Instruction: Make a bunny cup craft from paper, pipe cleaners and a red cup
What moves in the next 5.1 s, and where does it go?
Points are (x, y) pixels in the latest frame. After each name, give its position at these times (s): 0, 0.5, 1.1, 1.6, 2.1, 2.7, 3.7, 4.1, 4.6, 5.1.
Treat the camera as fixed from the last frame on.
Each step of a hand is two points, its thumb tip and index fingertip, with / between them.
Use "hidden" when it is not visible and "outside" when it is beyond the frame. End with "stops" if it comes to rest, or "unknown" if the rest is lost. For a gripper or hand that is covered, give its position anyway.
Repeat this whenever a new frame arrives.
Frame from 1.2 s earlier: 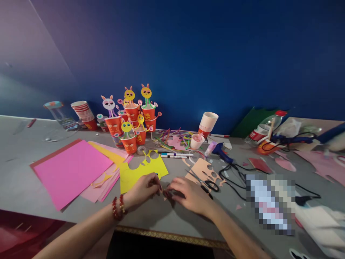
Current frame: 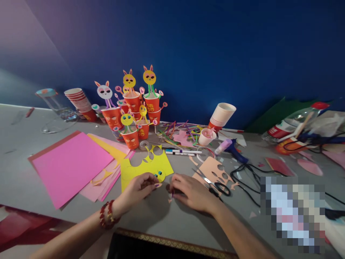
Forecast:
round yellow paper bunny face: (159, 175) (159, 175) (159, 175) (166, 171) (180, 172) (181, 172) (181, 173) (182, 177) (176, 175) (172, 175)
small pink paper bunny ear: (158, 185) (164, 189) (167, 192) stops
small pink paper bunny ear: (172, 194) (176, 190) (180, 192) stops
left hand: (160, 184)/(158, 185) (165, 189)/(163, 190) (161, 183)/(159, 172) (166, 178)/(165, 164) (179, 180)/(182, 160) (180, 180)/(182, 160) (178, 182)/(176, 155) (180, 188)/(178, 161) (178, 174)/(174, 174) (176, 174)/(174, 175)
right hand: (173, 195)/(172, 194) (176, 193)/(177, 195) (180, 183)/(179, 185) (180, 179)/(179, 183) (189, 176)/(188, 181) (190, 177)/(191, 181) (189, 169)/(187, 177) (186, 177)/(186, 174) (182, 178)/(181, 176) (218, 145)/(222, 148)

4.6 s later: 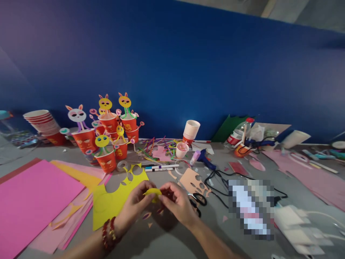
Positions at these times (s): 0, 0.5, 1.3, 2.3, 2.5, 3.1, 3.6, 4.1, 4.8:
round yellow paper bunny face: (153, 193) (149, 193) hidden (164, 188) (165, 185) (171, 185) (172, 187) (167, 192) (169, 194)
white and purple glue stick: (195, 157) (194, 156) (167, 204) (183, 182) (185, 179) (183, 177) (184, 178) (183, 184) (177, 186)
purple glue stick cap: (197, 153) (195, 154) (159, 206) (158, 176) (159, 175) (160, 177) stops
left hand: (155, 192)/(152, 192) (152, 192)/(151, 194) (158, 227)/(153, 227) (164, 187)/(162, 189) (166, 184)/(165, 188) (170, 187)/(169, 191) (171, 193)/(171, 188) (160, 200)/(164, 202) (161, 206)/(170, 196)
right hand: (159, 196)/(159, 193) (190, 157)/(194, 159) (158, 209)/(167, 209) unknown

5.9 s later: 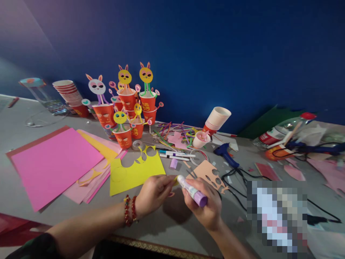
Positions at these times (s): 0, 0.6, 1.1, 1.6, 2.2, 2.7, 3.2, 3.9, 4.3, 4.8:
white and purple glue stick: (192, 191) (198, 185) (197, 185) (196, 186) (198, 184) (200, 181) (199, 183) (199, 184) (200, 185) (197, 188)
right hand: (186, 187)/(185, 182) (190, 184)/(189, 182) (190, 184)/(190, 182) (189, 185)/(189, 183) (190, 183)/(191, 182) (194, 179)/(194, 180) (194, 181)/(194, 181) (193, 181)/(193, 181) (194, 182)/(194, 181) (190, 185)/(190, 183)

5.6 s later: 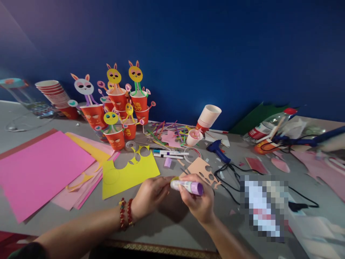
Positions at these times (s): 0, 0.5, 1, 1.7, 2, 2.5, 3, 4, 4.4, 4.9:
round yellow paper bunny face: (174, 180) (174, 180) (173, 180) (173, 182) (173, 181) (160, 162) (161, 173) (170, 172) (172, 175) (171, 175)
white and purple glue stick: (187, 186) (187, 186) (192, 179) (193, 181) (193, 181) (207, 162) (184, 157) (183, 163) (183, 162) (178, 160)
left hand: (169, 186)/(178, 179) (169, 186)/(178, 179) (168, 186)/(176, 179) (169, 187)/(177, 182) (169, 186)/(177, 181) (158, 163)/(161, 163) (166, 174)/(173, 174) (166, 171)/(170, 174) (168, 172)/(171, 176) (167, 173)/(168, 177)
right hand: (182, 183)/(182, 182) (183, 182)/(183, 182) (187, 178)/(187, 179) (189, 176)/(189, 177) (188, 176)/(188, 177) (205, 160)/(203, 157) (182, 158)/(181, 154) (181, 159)/(181, 163) (180, 158)/(181, 163) (176, 158)/(180, 164)

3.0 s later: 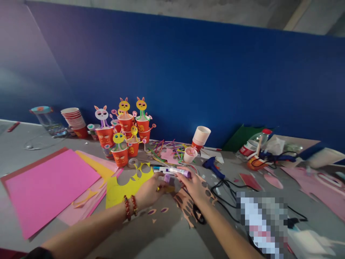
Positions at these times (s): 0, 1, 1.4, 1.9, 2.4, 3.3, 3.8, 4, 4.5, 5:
round yellow paper bunny face: (161, 188) (168, 187) (170, 190) (170, 190) (168, 194) (166, 184) (160, 190) (160, 190) (163, 185) (172, 185)
white and purple glue stick: (180, 172) (180, 178) (180, 177) (176, 175) (172, 176) (196, 168) (192, 164) stops
purple glue stick cap: (167, 178) (168, 181) (169, 181) (169, 182) (167, 181) (193, 158) (194, 160) stops
left hand: (165, 188)/(171, 189) (165, 186)/(169, 190) (166, 187)/(169, 192) (166, 188)/(167, 193) (163, 192)/(166, 195) (166, 180)/(165, 187) (159, 188)/(156, 196) (159, 187)/(157, 196) (161, 185)/(164, 190) (163, 193)/(166, 186)
right hand: (179, 172)/(178, 169) (178, 174)/(178, 179) (177, 173)/(178, 178) (174, 173)/(177, 179) (167, 177)/(170, 181) (198, 172)/(197, 167) (189, 167)/(194, 163) (189, 170)/(195, 165) (169, 198)/(167, 191) (174, 191)/(174, 192)

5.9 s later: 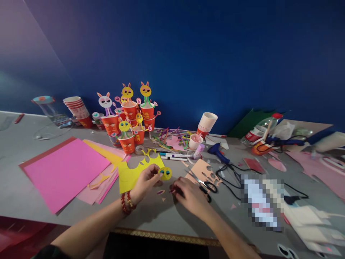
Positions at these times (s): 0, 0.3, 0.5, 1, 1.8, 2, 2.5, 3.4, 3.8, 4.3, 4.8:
round yellow paper bunny face: (165, 173) (166, 176) (165, 176) (169, 181) (172, 185) (171, 185) (172, 187) (172, 192) (172, 191) (168, 181) (161, 172)
small pink paper bunny ear: (172, 190) (172, 191) (176, 181) (175, 172) (175, 175) (175, 175) (173, 178) (173, 182) (172, 181) (167, 171) (157, 164)
left hand: (164, 172)/(159, 173) (164, 174)/(160, 175) (164, 174)/(160, 175) (167, 177)/(163, 180) (171, 180)/(165, 184) (170, 180)/(165, 184) (172, 182)/(166, 186) (172, 187)/(167, 189) (173, 187)/(167, 188) (167, 177)/(162, 180) (158, 169)/(155, 172)
right hand: (178, 192)/(173, 192) (177, 191)/(174, 192) (180, 184)/(178, 186) (177, 170)/(174, 170) (177, 172)/(174, 171) (176, 172)/(174, 170) (174, 174)/(172, 172) (173, 179)/(171, 174) (173, 179)/(171, 174) (174, 173)/(172, 171) (162, 192)/(160, 190)

